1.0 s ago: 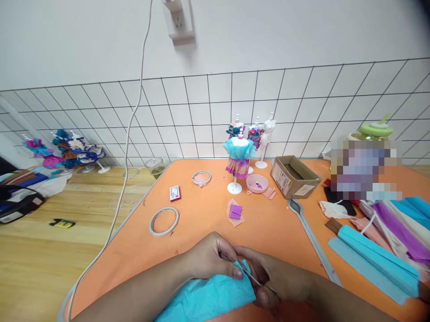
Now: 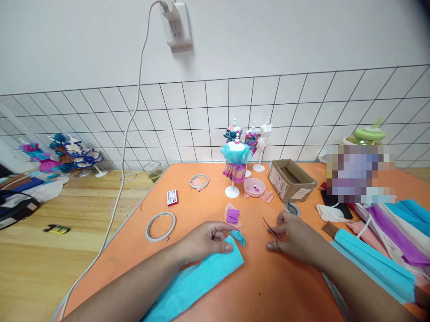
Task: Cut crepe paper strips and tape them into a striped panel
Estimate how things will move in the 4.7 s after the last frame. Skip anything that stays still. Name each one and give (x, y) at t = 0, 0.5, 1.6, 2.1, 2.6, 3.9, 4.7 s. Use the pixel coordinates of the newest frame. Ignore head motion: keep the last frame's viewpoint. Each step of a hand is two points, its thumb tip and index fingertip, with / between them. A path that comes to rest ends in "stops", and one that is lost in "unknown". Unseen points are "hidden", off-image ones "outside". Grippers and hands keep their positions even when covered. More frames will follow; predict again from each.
small metal scissors: (272, 231) (271, 233) (260, 246) stops
large folded turquoise crepe paper sheet: (196, 280) (192, 244) (252, 263) (325, 241) (405, 218) stops
small folded turquoise crepe paper piece: (239, 237) (252, 219) (252, 219) (252, 219) (252, 219) (233, 231) (233, 233)
left hand: (236, 252)/(239, 232) (215, 196)/(214, 195) (233, 221)/(229, 220) (238, 237)/(241, 223) (233, 231)/(234, 215) (238, 230)/(237, 216) (237, 233)/(236, 217)
right hand: (269, 245)/(277, 242) (270, 245)/(274, 230) (283, 274)/(271, 251) unknown

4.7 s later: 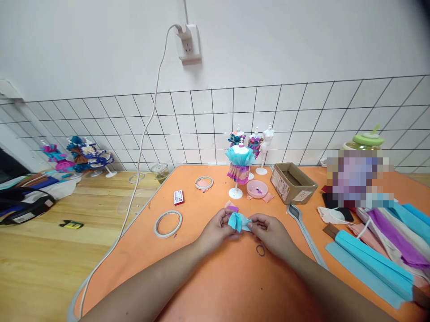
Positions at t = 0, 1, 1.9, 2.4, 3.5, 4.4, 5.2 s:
small metal scissors: (260, 248) (260, 248) (260, 248) (261, 239) (262, 225) (257, 232) (258, 223)
small folded turquoise crepe paper piece: (238, 223) (236, 225) (239, 221) (228, 228) (222, 238) (227, 234) (225, 229)
left hand: (240, 229)/(238, 216) (224, 232)/(236, 222) (225, 222)/(225, 223) (228, 222)/(225, 223) (229, 220)/(231, 221) (233, 227)/(236, 206) (236, 226)/(236, 205)
right hand: (247, 224)/(246, 227) (255, 220)/(257, 226) (265, 217)/(266, 222) (264, 245)/(270, 242) (265, 222)/(261, 224) (263, 223)/(254, 219) (258, 231)/(257, 224)

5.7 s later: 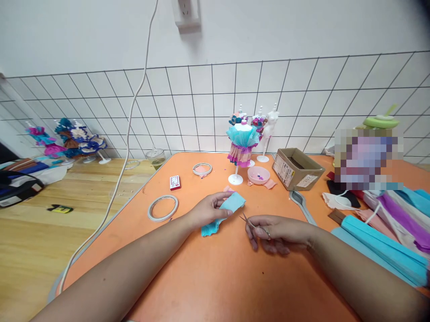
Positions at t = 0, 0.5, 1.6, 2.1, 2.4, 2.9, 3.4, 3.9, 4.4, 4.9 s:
small folded turquoise crepe paper piece: (220, 216) (221, 219) (228, 231) (224, 232) (225, 229) (225, 231) (225, 226) (225, 228) (225, 231) (227, 233)
left hand: (236, 215)/(238, 195) (236, 212)/(235, 189) (238, 221)/(236, 222) (235, 225)/(236, 228) (237, 223)/(234, 226) (239, 225)/(234, 227) (237, 216)/(235, 223) (238, 219)/(234, 224) (240, 225)/(234, 226) (240, 229)/(234, 230)
right hand: (252, 232)/(255, 239) (245, 236)/(250, 238) (257, 249)/(249, 241) (260, 242)/(248, 242) (256, 245)/(244, 242) (257, 241)/(246, 241) (256, 241)/(243, 238) (254, 243)/(244, 239) (254, 246)/(243, 241) (254, 253)/(244, 244)

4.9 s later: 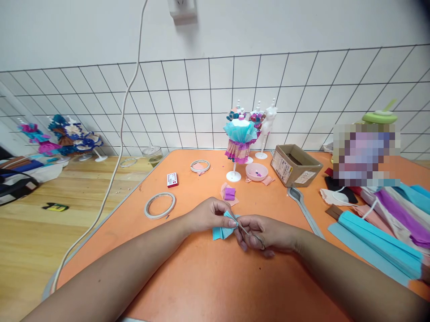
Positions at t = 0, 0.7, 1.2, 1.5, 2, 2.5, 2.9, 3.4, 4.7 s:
small metal scissors: (245, 231) (246, 227) (249, 227) (247, 227) (246, 229) (245, 229) (245, 229) (245, 233) (256, 212)
small folded turquoise crepe paper piece: (223, 230) (225, 227) (227, 230) (229, 235) (230, 233) (227, 231) (227, 235) (226, 238) (225, 228)
left hand: (237, 226)/(231, 226) (231, 212)/(233, 214) (231, 218)/(239, 205) (236, 218)/(233, 223) (236, 220)/(234, 217) (236, 218)/(233, 219) (236, 222)/(232, 222) (236, 229)/(231, 228) (232, 217)/(231, 214)
right hand: (250, 249)/(240, 241) (250, 244)/(241, 235) (254, 239)/(243, 235) (251, 244)/(240, 236) (251, 246)/(239, 235) (250, 245)/(239, 234) (248, 247)/(239, 237) (247, 251)/(240, 241) (254, 224)/(247, 218)

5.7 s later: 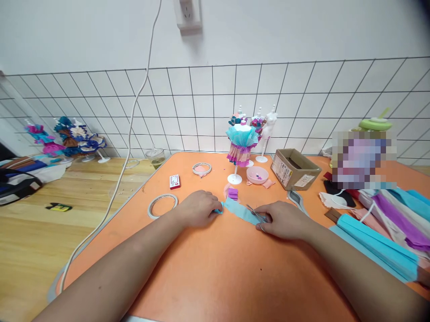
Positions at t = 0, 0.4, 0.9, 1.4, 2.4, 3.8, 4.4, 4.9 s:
small metal scissors: (257, 216) (258, 205) (246, 220) (251, 207) (244, 225) (265, 201) (279, 190) (255, 213)
small folded turquoise crepe paper piece: (218, 210) (211, 188) (203, 182) stops
light blue crepe paper strip: (242, 212) (242, 214) (238, 214) (243, 213) hidden (277, 227) (268, 206) (244, 236)
small purple crepe paper piece: (232, 193) (232, 193) (232, 193) (220, 187) hidden (193, 188) stops
pale pink crepe paper strip: (228, 191) (228, 191) (228, 191) (228, 191) (234, 217) (239, 221) stops
left hand: (216, 213)/(219, 215) (212, 195)/(211, 192) (227, 208)/(234, 200) (220, 187)/(218, 189) (208, 195)/(214, 193) (222, 218)/(227, 214) (234, 274)/(246, 217) (247, 216)/(241, 220)
right hand: (260, 225)/(258, 221) (259, 213)/(257, 209) (251, 227)/(244, 217) (255, 216)/(250, 209) (250, 237)/(245, 227) (262, 210)/(260, 207) (272, 198)/(272, 194) (248, 221)/(254, 216)

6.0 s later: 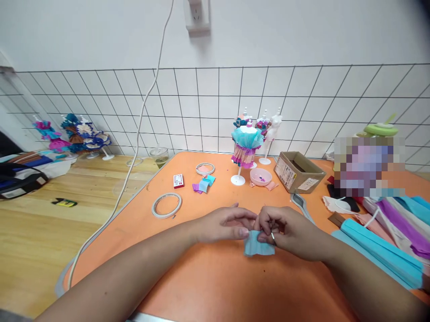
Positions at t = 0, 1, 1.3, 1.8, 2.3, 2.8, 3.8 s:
small metal scissors: (271, 233) (266, 199) (262, 201) (264, 198) (271, 198) (274, 204) (272, 205)
light blue crepe paper strip: (259, 243) (243, 212) (242, 213) (251, 212) stops
large white tape roll: (167, 205) (167, 205) (167, 205) (167, 205) (167, 205) (167, 205) (193, 193)
left hand: (251, 235)/(259, 224) (226, 212)/(218, 213) (225, 213)/(218, 213) (251, 250)/(253, 220) (250, 250)/(255, 219) (246, 233)/(246, 225) (196, 189)/(197, 198)
right hand: (260, 238)/(270, 235) (261, 209)/(265, 209) (260, 209)/(263, 209) (260, 206)/(262, 203) (263, 204)/(266, 192) (272, 213)/(275, 209) (272, 205)/(276, 203)

